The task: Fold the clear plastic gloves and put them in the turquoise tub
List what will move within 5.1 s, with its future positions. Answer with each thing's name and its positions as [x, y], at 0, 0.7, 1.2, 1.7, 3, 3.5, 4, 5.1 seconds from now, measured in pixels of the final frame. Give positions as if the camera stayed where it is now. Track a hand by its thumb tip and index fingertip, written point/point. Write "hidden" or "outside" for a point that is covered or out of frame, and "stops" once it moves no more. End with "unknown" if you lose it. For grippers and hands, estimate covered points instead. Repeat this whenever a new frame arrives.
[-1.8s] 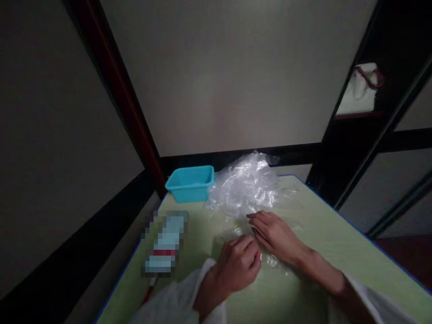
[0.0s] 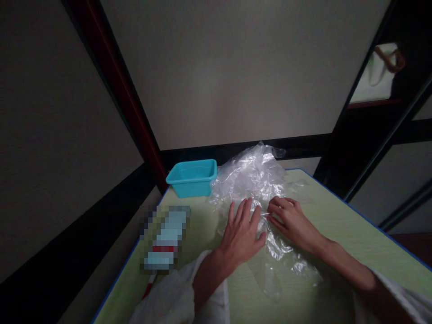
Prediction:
clear plastic glove: [273, 252] [274, 245] [267, 231] [269, 243] [275, 251] [275, 253] [265, 250] [262, 221]
left hand: [266, 233]/[261, 209] [253, 234]/[253, 216] [246, 212]/[239, 227] [238, 216]/[240, 242] [252, 235]/[245, 245] [252, 228]/[246, 237] [257, 245]/[243, 255] [223, 226]/[228, 224]
right hand: [269, 214]/[268, 219] [270, 214]/[271, 222] [279, 201]/[282, 194] [274, 214]/[276, 209] unknown

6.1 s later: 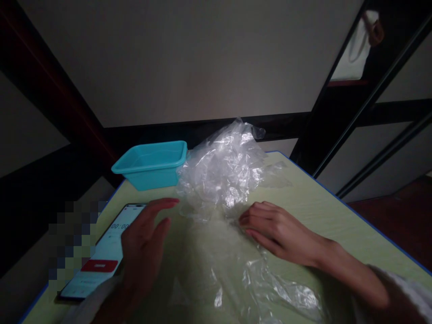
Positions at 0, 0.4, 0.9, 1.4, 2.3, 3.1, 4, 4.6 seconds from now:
clear plastic glove: [233, 265] [246, 272] [248, 271] [248, 268] [245, 266] [237, 261] [250, 272] [254, 273]
left hand: [170, 218]/[174, 206] [215, 270]/[233, 241] [221, 289]/[234, 244] [219, 289]/[231, 243] [219, 282]/[228, 238] [214, 270]/[217, 230] outside/[242, 264] outside/[248, 271]
right hand: [246, 230]/[242, 235] [251, 206]/[247, 210] [245, 221]/[241, 213] [270, 207]/[257, 198] [262, 222]/[256, 224] [252, 241]/[250, 246] [255, 222]/[246, 220] [254, 230]/[251, 234]

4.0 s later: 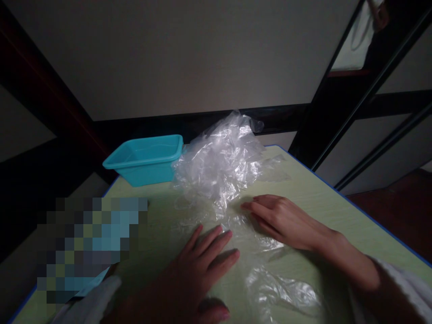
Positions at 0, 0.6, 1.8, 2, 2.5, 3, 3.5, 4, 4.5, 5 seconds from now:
left hand: [229, 318]/[240, 258] outside/[246, 264] [219, 274]/[233, 240] [218, 272]/[232, 239] [213, 254]/[220, 226] unknown
right hand: [253, 216]/[244, 214] [253, 224]/[249, 228] [237, 212]/[228, 202] [240, 203]/[234, 193] [243, 204]/[233, 201] [237, 232]/[234, 224] [237, 216]/[240, 220] [228, 204]/[217, 199] [223, 191]/[217, 187] [238, 212]/[225, 209]

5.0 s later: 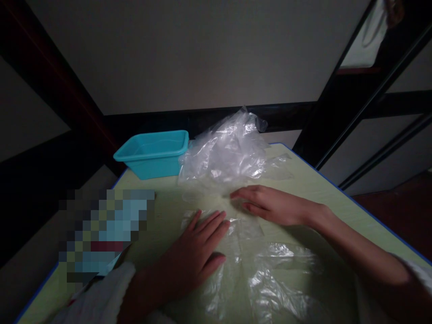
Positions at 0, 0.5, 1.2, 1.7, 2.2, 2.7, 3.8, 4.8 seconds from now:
clear plastic glove: [244, 259] [247, 257] [253, 254] [255, 254] [251, 255] [253, 258] [253, 251] [256, 255]
left hand: [218, 254]/[231, 227] [218, 256]/[227, 226] [216, 255]/[225, 226] [218, 283]/[239, 254] [225, 288]/[244, 252] [239, 278]/[248, 240] outside/[291, 317] [204, 221]/[204, 210]
right hand: [242, 206]/[229, 202] [247, 233]/[233, 223] [270, 221]/[277, 228] [275, 217]/[273, 223] [266, 227]/[265, 236] [268, 221]/[268, 228] [259, 227]/[258, 230] [259, 219]/[264, 216]

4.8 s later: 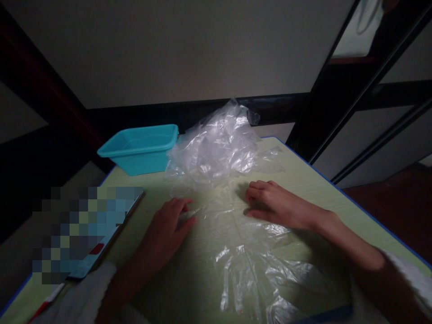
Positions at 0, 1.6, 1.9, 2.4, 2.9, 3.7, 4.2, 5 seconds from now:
clear plastic glove: [243, 248] [225, 191] [219, 204] [238, 244] [239, 242] [243, 243] [240, 248] [240, 247]
left hand: [192, 216]/[193, 205] [179, 212]/[183, 213] [185, 218]/[189, 227] [193, 239]/[200, 243] [208, 252]/[218, 213] unknown
right hand: [247, 212]/[252, 209] [282, 179]/[276, 185] [257, 214]/[259, 221] [263, 236]/[264, 225] [237, 202]/[232, 189] [257, 189]/[246, 174] [236, 208]/[223, 202] [228, 220]/[230, 187]

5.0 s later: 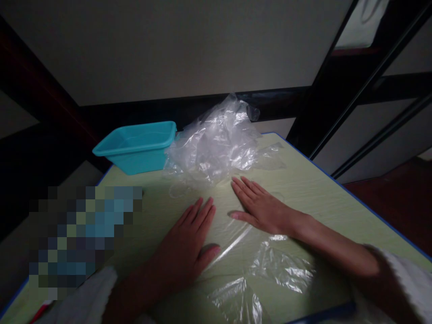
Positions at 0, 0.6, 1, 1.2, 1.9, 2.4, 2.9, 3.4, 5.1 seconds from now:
left hand: [214, 244]/[218, 210] [214, 243]/[215, 206] [222, 249]/[221, 209] [221, 249]/[220, 210] [219, 249]/[216, 211] [220, 250]/[213, 206] [236, 276]/[247, 259] [240, 322]/[257, 272] [209, 256]/[210, 260]
right hand: [229, 219]/[230, 185] [241, 199]/[248, 171] [217, 250]/[213, 204] [221, 248]/[217, 202] [239, 212]/[240, 180] [241, 213]/[242, 180] [237, 231]/[218, 215] [232, 250]/[213, 220] [275, 311]/[272, 315]

